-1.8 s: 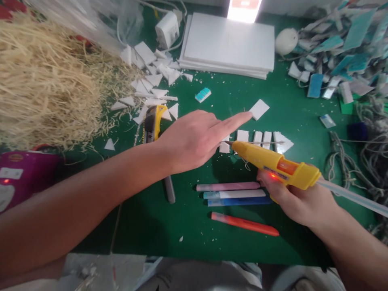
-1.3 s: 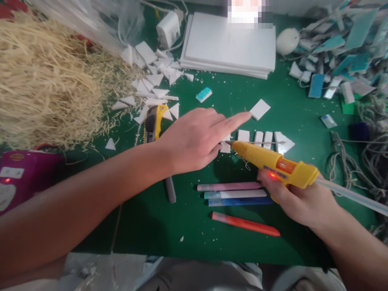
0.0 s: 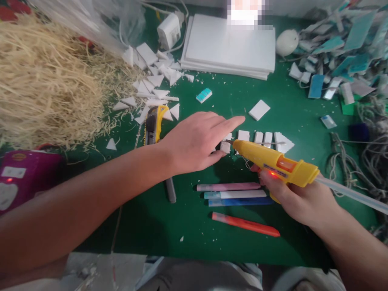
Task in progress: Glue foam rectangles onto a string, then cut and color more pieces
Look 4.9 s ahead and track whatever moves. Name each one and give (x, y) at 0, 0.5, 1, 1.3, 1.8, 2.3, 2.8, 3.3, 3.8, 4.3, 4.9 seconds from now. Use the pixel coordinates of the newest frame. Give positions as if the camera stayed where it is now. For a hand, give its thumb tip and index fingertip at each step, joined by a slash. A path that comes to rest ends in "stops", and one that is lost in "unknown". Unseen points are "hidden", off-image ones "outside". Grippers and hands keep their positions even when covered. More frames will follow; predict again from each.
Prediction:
yellow hot glue gun: (276, 162) (288, 164) (290, 165) (281, 163) (306, 165) (295, 166) (286, 165) (282, 165) (284, 167) (282, 167) (295, 169)
thin gray string: (251, 142) (233, 139) (232, 143) (232, 143) (238, 143) stops
left hand: (223, 148)/(241, 121) (221, 151)/(241, 118) (230, 182)/(213, 186) (216, 148)/(236, 111) (224, 148)/(239, 124) (216, 137)/(215, 137) (214, 136)/(211, 143) (220, 145)/(219, 146) (217, 144)/(217, 147) (222, 148)/(231, 134) (226, 149)/(240, 130)
right hand: (255, 170)/(260, 184) (267, 172)/(254, 174) (271, 176)/(262, 183) (264, 172)/(257, 181) (281, 174)/(266, 173) (277, 176)/(261, 184) (270, 174)/(256, 176) (265, 173)/(257, 180) (268, 176)/(260, 182) (267, 177)/(260, 183) (274, 177)/(258, 176)

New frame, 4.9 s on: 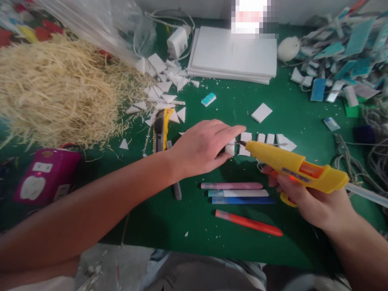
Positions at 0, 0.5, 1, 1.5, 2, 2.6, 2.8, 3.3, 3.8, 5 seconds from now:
yellow hot glue gun: (295, 168) (290, 167) (279, 166) (280, 166) (279, 165) (280, 165) (282, 165) (294, 165) (296, 167) (316, 167)
pink marker pen: (232, 186) (232, 186) (232, 186) (232, 186) (232, 186) (232, 186) (232, 186) (232, 186) (232, 186) (258, 201)
white marker with light blue cap: (238, 193) (238, 193) (238, 193) (238, 193) (238, 193) (238, 193) (238, 193) (238, 193) (238, 193) (260, 210)
dark blue marker pen: (243, 200) (243, 200) (243, 200) (243, 200) (243, 200) (243, 200) (243, 200) (243, 200) (243, 200) (262, 218)
red marker pen: (249, 223) (249, 223) (249, 223) (249, 223) (249, 223) (249, 223) (249, 223) (249, 223) (249, 223) (259, 228)
left hand: (229, 149)/(242, 131) (219, 137)/(235, 128) (223, 140)/(239, 132) (230, 147)/(239, 132) (226, 151)/(225, 146) (225, 153)/(224, 147) (226, 153)/(224, 147) (224, 150)/(224, 146) (225, 148)/(242, 121) (242, 204)/(239, 201)
right hand: (274, 175)/(260, 175) (270, 174)/(258, 177) (261, 173)/(262, 182) (262, 173)/(261, 181) (263, 173)/(262, 183) (262, 172)/(262, 182) (263, 172)/(262, 183) (274, 175)/(260, 176) (273, 175)/(262, 177) (290, 175)/(273, 173)

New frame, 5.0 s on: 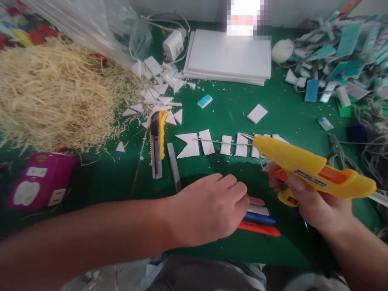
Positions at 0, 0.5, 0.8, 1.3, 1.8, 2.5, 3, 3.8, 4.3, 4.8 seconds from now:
yellow hot glue gun: (309, 167) (286, 167) (279, 167) (282, 168) (285, 168) stops
long white foam rectangle: (207, 142) (207, 141) (207, 147) (207, 148) (207, 149) (207, 149) (207, 149) (207, 149) (208, 151) (209, 144)
notched white foam tail piece: (189, 145) (196, 147) (197, 151) (187, 137) (187, 137) (187, 137) (187, 137) (187, 137) (191, 139) (195, 141)
pink marker pen: (255, 201) (233, 197) stops
white marker with light blue cap: (257, 210) (238, 206) stops
dark blue marker pen: (259, 218) (243, 215) stops
red marker pen: (256, 229) (246, 226) stops
left hand: (239, 205)/(237, 201) (204, 147)/(199, 132) (211, 154)/(210, 124) (222, 160)/(215, 166) (212, 145)/(205, 154) (185, 138)/(184, 145) (196, 149)/(191, 157) (191, 141)/(186, 150) (203, 159)/(211, 128) (194, 149)/(209, 119)
right hand: (284, 175)/(268, 174) (268, 176)/(252, 178) (264, 176)/(251, 178) (269, 177)/(252, 179) (270, 177)/(254, 180) (271, 179)/(255, 180) (269, 177)/(252, 180) (271, 177)/(253, 179) (270, 177)/(255, 180) (270, 175)/(252, 179)

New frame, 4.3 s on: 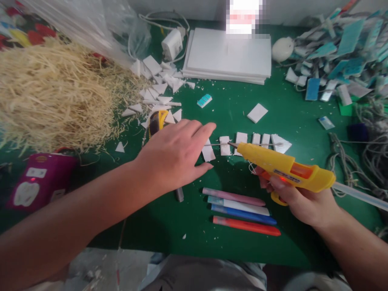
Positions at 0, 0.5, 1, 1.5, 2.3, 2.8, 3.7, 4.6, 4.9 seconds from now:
yellow hot glue gun: (286, 168) (286, 166) (265, 159) (261, 163) (255, 162) (255, 162) (255, 164) stops
notched white foam tail piece: (190, 139) (194, 141) (194, 147) (197, 153) (197, 153) (192, 151) stops
left hand: (203, 159)/(211, 127) (193, 148)/(208, 119) (187, 154)/(202, 128) (206, 149)/(219, 123) (199, 152)/(215, 121) (193, 155)/(208, 126) (203, 147)/(218, 121) (201, 142)/(223, 128) (203, 143)/(222, 130)
right hand: (270, 177)/(255, 180) (270, 175)/(252, 179) (250, 174)/(249, 184) (240, 173)/(249, 188) (236, 171)/(250, 187) (235, 171)/(247, 186) (237, 173)/(249, 188) (243, 175)/(251, 189) (240, 175)/(250, 189)

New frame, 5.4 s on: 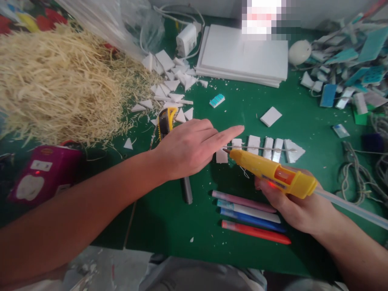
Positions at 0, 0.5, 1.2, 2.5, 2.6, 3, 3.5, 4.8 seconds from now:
yellow hot glue gun: (273, 172) (271, 173) (275, 169) (277, 170) (278, 170) (281, 172) (263, 169) hidden
long white foam rectangle: (222, 156) (222, 156) (222, 156) (221, 153) (221, 148) stops
notched white foam tail piece: (205, 150) (205, 150) (205, 150) (205, 150) (205, 150) (205, 150) (203, 153) (207, 158)
left hand: (215, 142)/(239, 129) (214, 143)/(239, 129) (214, 146)/(242, 132) (222, 158)/(234, 127) (219, 159)/(232, 123) (207, 156)/(218, 120) (205, 157)/(208, 142) (201, 150)/(202, 156)
right hand: (257, 180)/(264, 195) (257, 178)/(266, 194) (256, 179)/(268, 196) (261, 178)/(269, 198) (260, 176)/(269, 198) (264, 181)/(268, 198) (247, 180)/(259, 197) unknown

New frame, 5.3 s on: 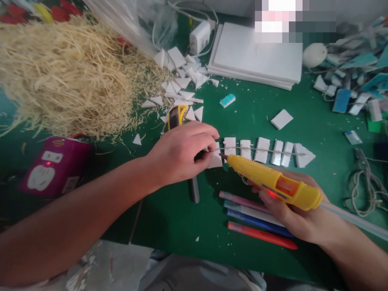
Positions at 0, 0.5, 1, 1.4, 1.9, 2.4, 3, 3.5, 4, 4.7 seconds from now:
left hand: (210, 148)/(209, 155) (209, 147)/(208, 154) (207, 148)/(207, 154) (208, 150)/(208, 156) (208, 151)/(207, 156) (208, 150)/(207, 156) (214, 161)/(223, 140) (211, 161)/(225, 139) stops

